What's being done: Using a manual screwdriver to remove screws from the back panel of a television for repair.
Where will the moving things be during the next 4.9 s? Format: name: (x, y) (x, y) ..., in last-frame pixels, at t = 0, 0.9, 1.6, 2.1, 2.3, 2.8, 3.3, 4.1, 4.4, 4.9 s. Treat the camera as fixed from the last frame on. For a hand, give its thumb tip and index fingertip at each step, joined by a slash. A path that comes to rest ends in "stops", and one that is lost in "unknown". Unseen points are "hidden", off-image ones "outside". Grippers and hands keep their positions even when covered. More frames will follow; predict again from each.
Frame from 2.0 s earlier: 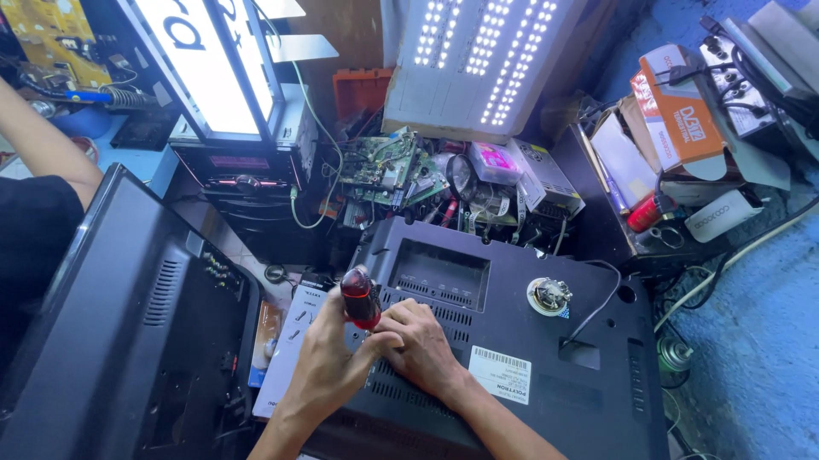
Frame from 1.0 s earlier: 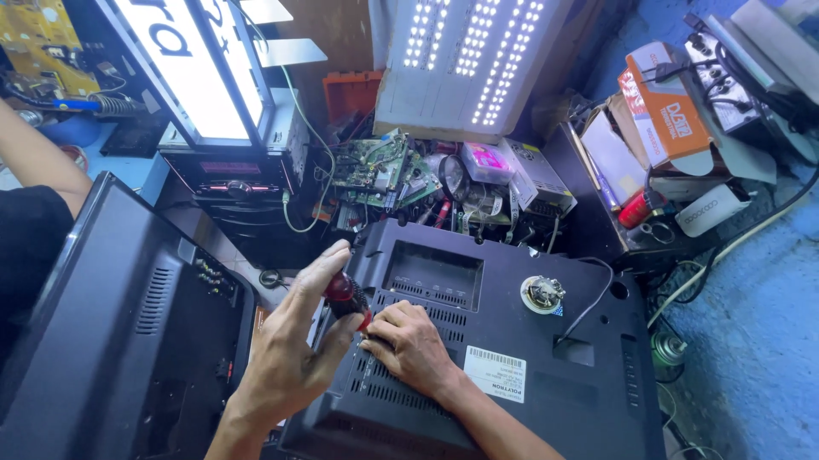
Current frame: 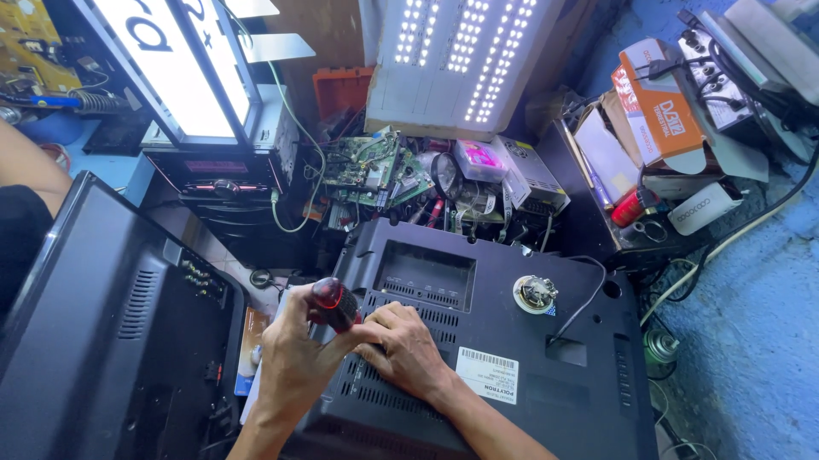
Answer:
red and black screwdriver: (339, 308) (343, 301) (345, 308) (336, 296) (341, 298) (346, 285) (351, 287) (308, 341) (225, 417) (246, 380)
left hand: (374, 334)/(332, 291) (372, 329)/(370, 303) (367, 332)/(369, 316) (358, 327)/(364, 317) (375, 325)/(363, 311) (364, 321)/(366, 308) (388, 316)/(391, 309) (356, 351)/(362, 339) (291, 382)/(265, 367) (282, 369)/(284, 357)
right hand: (352, 346)/(353, 333) (355, 339)/(357, 325) (357, 339)/(361, 329) (355, 343)/(369, 337) (355, 340)/(365, 335) (370, 335)/(369, 328) (484, 317)/(478, 310) (486, 315)/(486, 304) (361, 382)/(358, 347) (320, 340)/(320, 312)

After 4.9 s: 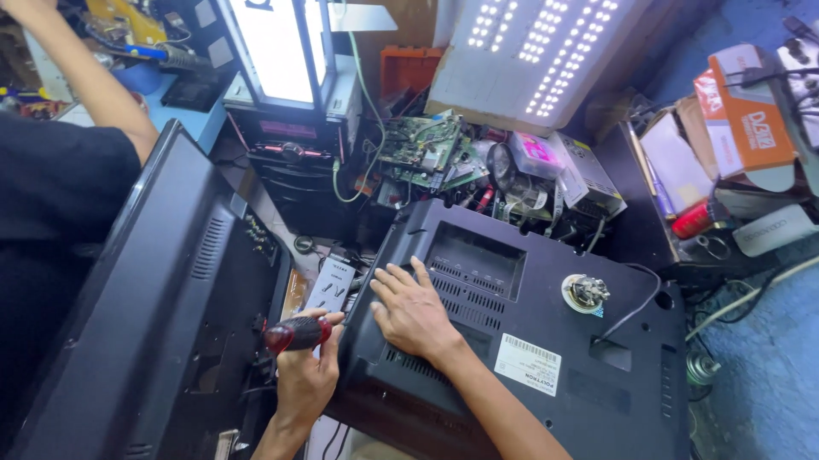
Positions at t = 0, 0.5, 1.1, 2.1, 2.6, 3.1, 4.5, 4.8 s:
red and black screwdriver: (305, 332) (295, 353) (270, 393) (286, 402) (290, 402) hidden (283, 412) (276, 408)
left hand: (337, 327)/(340, 316) (319, 360)/(315, 344) (298, 398)/(289, 378) (312, 412)/(293, 390) (315, 407)/(301, 401) unknown
right hand: (370, 306)/(371, 280) (375, 304)/(371, 287) (375, 304)/(372, 289) (330, 421)/(317, 399) (319, 422)/(320, 403) (323, 413)/(324, 405) (312, 401)/(316, 400) (310, 400)/(317, 399)

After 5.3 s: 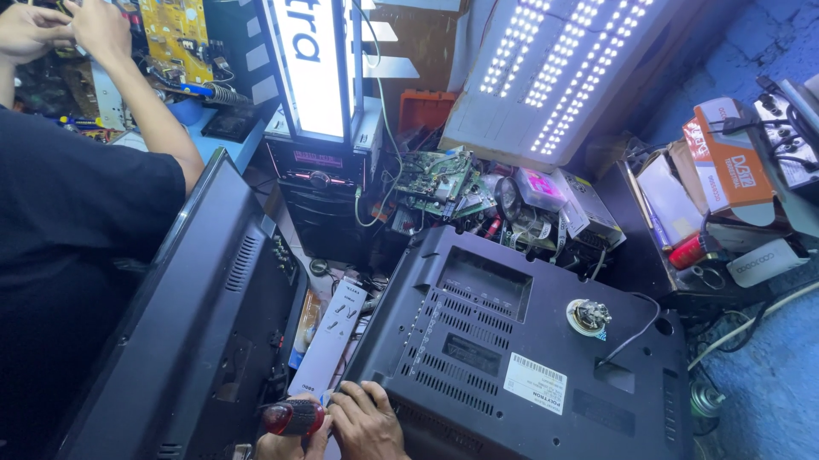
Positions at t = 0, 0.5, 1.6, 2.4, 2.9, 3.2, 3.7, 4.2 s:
red and black screwdriver: (297, 417) (300, 417) (291, 411) (282, 418) (286, 420) (289, 420) (293, 420) (313, 404)
left hand: (325, 418)/(314, 404) (327, 415)/(316, 400) (323, 424)/(317, 405) (319, 426)/(310, 418) (322, 426)/(312, 420) (322, 426)/(313, 421) (324, 426)/(316, 416) (329, 417)/(318, 416)
right hand: (327, 408)/(331, 412) (328, 407)/(330, 409) (361, 451)/(343, 435) (358, 448)/(347, 438) (353, 446)/(347, 438) (353, 446)/(347, 438) (345, 437)/(339, 427) (341, 417)/(316, 395)

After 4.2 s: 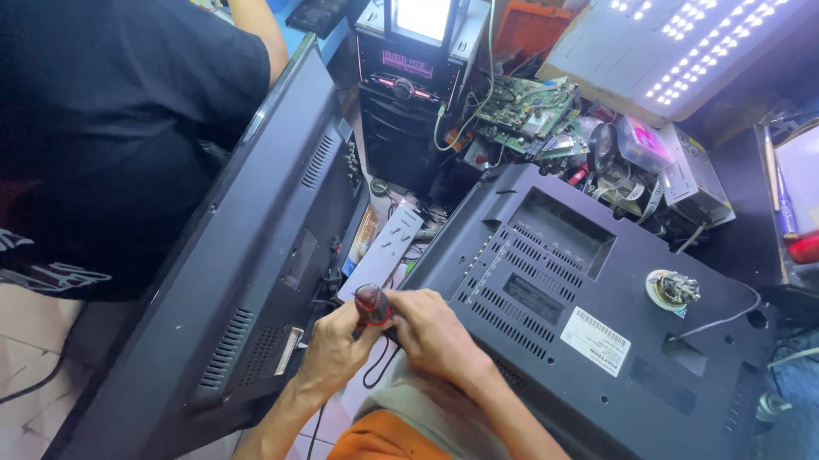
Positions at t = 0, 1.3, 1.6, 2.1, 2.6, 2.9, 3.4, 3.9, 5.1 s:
red and black screwdriver: (374, 307) (376, 316) (379, 313) (382, 314) (387, 315) (396, 309) (395, 314) (383, 308) (353, 334)
left hand: (386, 322)/(375, 320) (371, 342)/(376, 328) (373, 338)/(374, 340) (378, 340)/(378, 330) (381, 339)/(377, 339) (381, 337)/(381, 332) (380, 337)/(379, 327) (382, 334)/(382, 326) (374, 339)/(364, 316)
right hand: (399, 324)/(379, 299) (368, 344)/(371, 291) (368, 340)/(373, 288) (367, 343)/(375, 290) (370, 345)/(381, 292) (380, 329)/(388, 288) (390, 333)/(383, 303) (383, 329)/(376, 305) (389, 344)/(391, 336)

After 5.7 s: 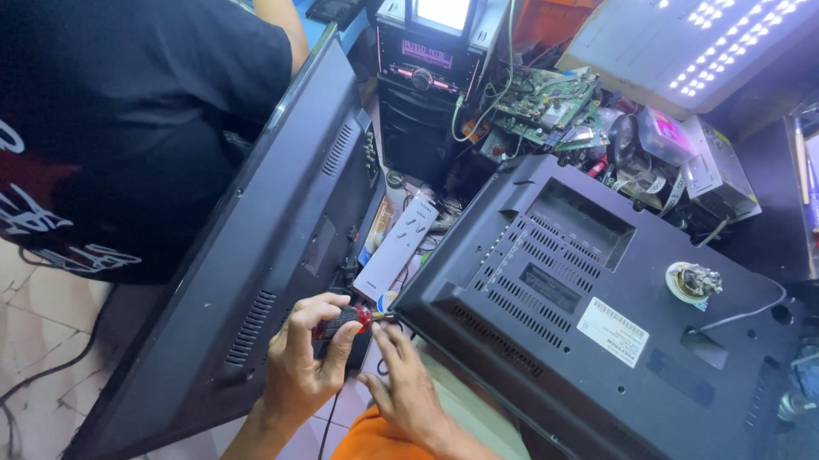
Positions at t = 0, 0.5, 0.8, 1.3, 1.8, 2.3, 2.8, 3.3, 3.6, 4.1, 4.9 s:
red and black screwdriver: (343, 322) (340, 322) (347, 321) (344, 322) (343, 311) (352, 302) (364, 297) (404, 291) (409, 286) (391, 303) (392, 305)
left hand: (352, 329)/(333, 316) (351, 332)/(330, 318) (362, 329)/(343, 314) (358, 327)/(338, 314) (354, 325)/(335, 310) (361, 317)/(344, 300) (371, 310)/(359, 290) (410, 296)/(424, 269) (412, 293)/(431, 265) (404, 312)/(416, 296) (405, 314)/(405, 262)
right hand: (366, 371)/(376, 328) (394, 358)/(393, 322) (400, 363)/(395, 330) (395, 364)/(398, 336) (383, 358)/(389, 323) (376, 353)/(390, 316) (379, 355)/(392, 315) (405, 328)/(409, 329) (415, 310)/(407, 301) (397, 313)/(407, 312) (395, 314)/(402, 306)

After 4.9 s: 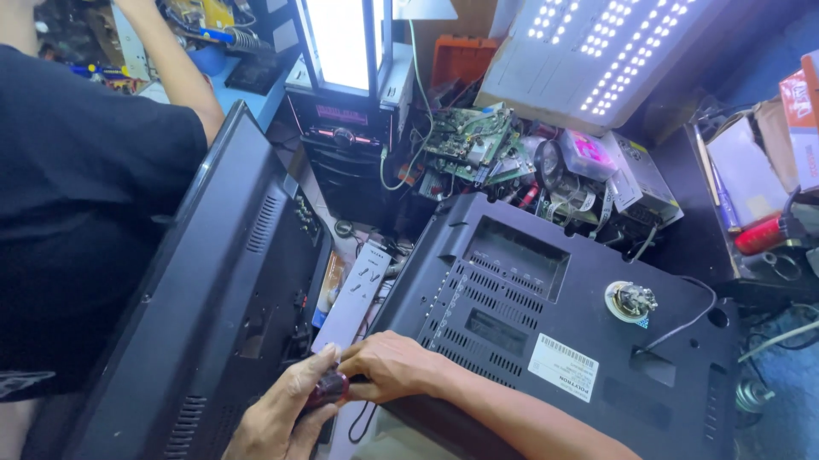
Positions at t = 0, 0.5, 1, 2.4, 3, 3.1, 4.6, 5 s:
red and black screwdriver: (329, 388) (331, 384) (326, 397) (330, 365) stops
left hand: (337, 402)/(329, 348) (334, 398)/(328, 356) (332, 400)/(341, 363) (343, 388)/(325, 340) (335, 392)/(344, 379) (341, 392)/(343, 377) (348, 393)/(350, 394) (350, 390)/(352, 388)
right hand: (339, 392)/(348, 380) (338, 394)/(336, 381) (342, 394)/(337, 384) (350, 389)/(352, 379) (356, 383)/(345, 387) (355, 384)/(344, 384) (336, 392)/(353, 376) (345, 379)/(335, 370)

